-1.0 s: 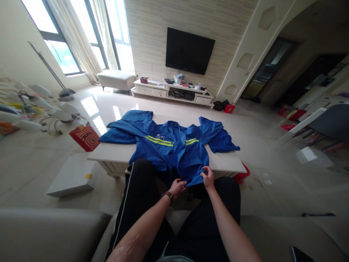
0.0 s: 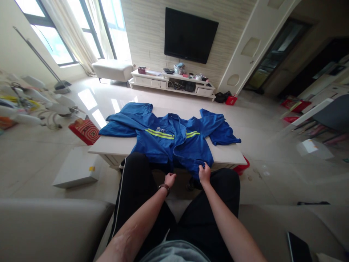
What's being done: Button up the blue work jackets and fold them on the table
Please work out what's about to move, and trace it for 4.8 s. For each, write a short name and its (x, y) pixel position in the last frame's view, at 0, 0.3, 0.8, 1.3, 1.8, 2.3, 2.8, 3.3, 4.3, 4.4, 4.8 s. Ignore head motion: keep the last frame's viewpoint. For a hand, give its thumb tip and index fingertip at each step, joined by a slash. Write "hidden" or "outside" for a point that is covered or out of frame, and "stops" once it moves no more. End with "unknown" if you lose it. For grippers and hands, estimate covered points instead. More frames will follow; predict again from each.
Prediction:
left hand: (179, 175)/(176, 176) (179, 177)/(175, 173) (175, 175)/(174, 171) (177, 167)/(172, 168) (177, 169)/(174, 168) (177, 172)/(180, 170) (174, 164)/(174, 168) (176, 168)/(176, 168) (178, 170)/(178, 170) stops
right hand: (201, 165)/(198, 164) (201, 165)/(199, 165) (198, 166)/(197, 164) (179, 181)/(180, 176) (179, 174)/(178, 174) (183, 164)/(183, 166) (179, 169)/(183, 169) (178, 170)/(180, 170) stops

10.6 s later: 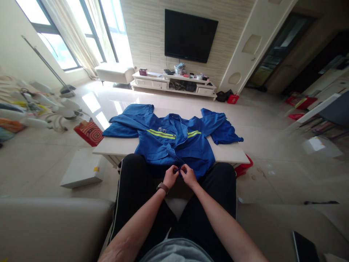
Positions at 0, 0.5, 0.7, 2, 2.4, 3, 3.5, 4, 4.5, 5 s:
left hand: (178, 171)/(179, 171) (178, 173)/(178, 172) (178, 172)/(178, 172) (178, 172)/(179, 171) (178, 170)/(180, 169) (177, 169)/(179, 169) (174, 165)/(175, 169) (174, 182)/(170, 183) (178, 180)/(178, 178) (178, 177)/(177, 177)
right hand: (181, 170)/(181, 171) (181, 171)/(181, 172) (181, 171)/(180, 172) (180, 171)/(180, 171) (181, 169)/(181, 171) (180, 170)/(181, 172) (189, 163)/(189, 166) (192, 167)/(191, 167) (177, 178)/(178, 176) (180, 177)/(179, 178)

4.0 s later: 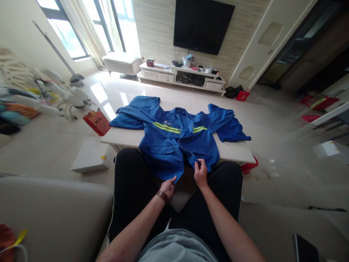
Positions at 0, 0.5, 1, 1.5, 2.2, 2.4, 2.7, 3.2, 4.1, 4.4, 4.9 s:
left hand: (177, 175)/(173, 176) (182, 174)/(181, 172) (181, 171)/(180, 171) (183, 174)/(180, 171) (183, 174)/(180, 172) (184, 174)/(180, 172) (184, 174)/(180, 171) (183, 173)/(180, 172) (183, 173)/(178, 172) (182, 173)/(178, 172) (184, 174)/(180, 174)
right hand: (196, 162)/(196, 162) (181, 172)/(181, 170) (183, 171)/(183, 172) (183, 173)/(183, 173) stops

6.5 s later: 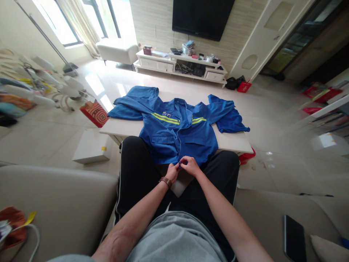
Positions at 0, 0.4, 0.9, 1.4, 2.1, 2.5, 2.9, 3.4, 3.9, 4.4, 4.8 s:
blue work jacket with yellow stripes: (179, 130) (179, 131) (179, 131) (179, 131) (179, 131) (179, 131) (179, 131) (179, 131) (178, 131) (178, 131) (177, 139)
left hand: (182, 161)/(179, 163) (183, 162)/(181, 164) (182, 162)/(178, 167) (181, 163)/(177, 167) (180, 164)/(178, 168) (181, 164)/(178, 167) (179, 164)/(178, 165) (181, 162)/(178, 163) (187, 177)/(183, 176) (156, 105)/(154, 105) (160, 102)/(156, 102)
right hand: (182, 164)/(179, 164) (183, 163)/(180, 163) (183, 163)/(180, 163) (182, 166)/(179, 165) (182, 165)/(179, 165) (183, 165)/(179, 165) (183, 164)/(180, 163) (182, 166)/(178, 165) (182, 165)/(179, 166) (206, 124)/(206, 123) (199, 108)/(200, 108)

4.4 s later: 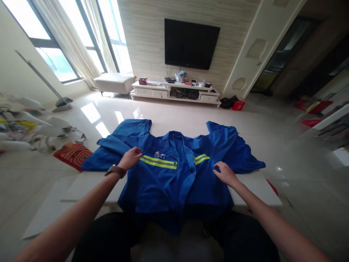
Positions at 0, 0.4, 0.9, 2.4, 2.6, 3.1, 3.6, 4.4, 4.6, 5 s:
blue work jacket with yellow stripes: (177, 176) (177, 181) (176, 161) (175, 158) stops
left hand: (145, 154)/(143, 152) (153, 140)/(149, 139) (151, 99)/(143, 97) (178, 175)/(178, 171) (176, 175)/(176, 171) (174, 174)/(173, 169) (175, 169)/(177, 166) (174, 176)/(175, 176) (174, 172)/(176, 171) (175, 171)/(176, 171)
right hand: (214, 169)/(213, 168) (200, 141)/(201, 140) (207, 107)/(213, 107) (181, 170)/(176, 168) (179, 170)/(176, 168) (181, 170)/(177, 169) (176, 172)/(176, 171) (180, 170)/(180, 171) (179, 168)/(178, 169) (178, 169)/(177, 170)

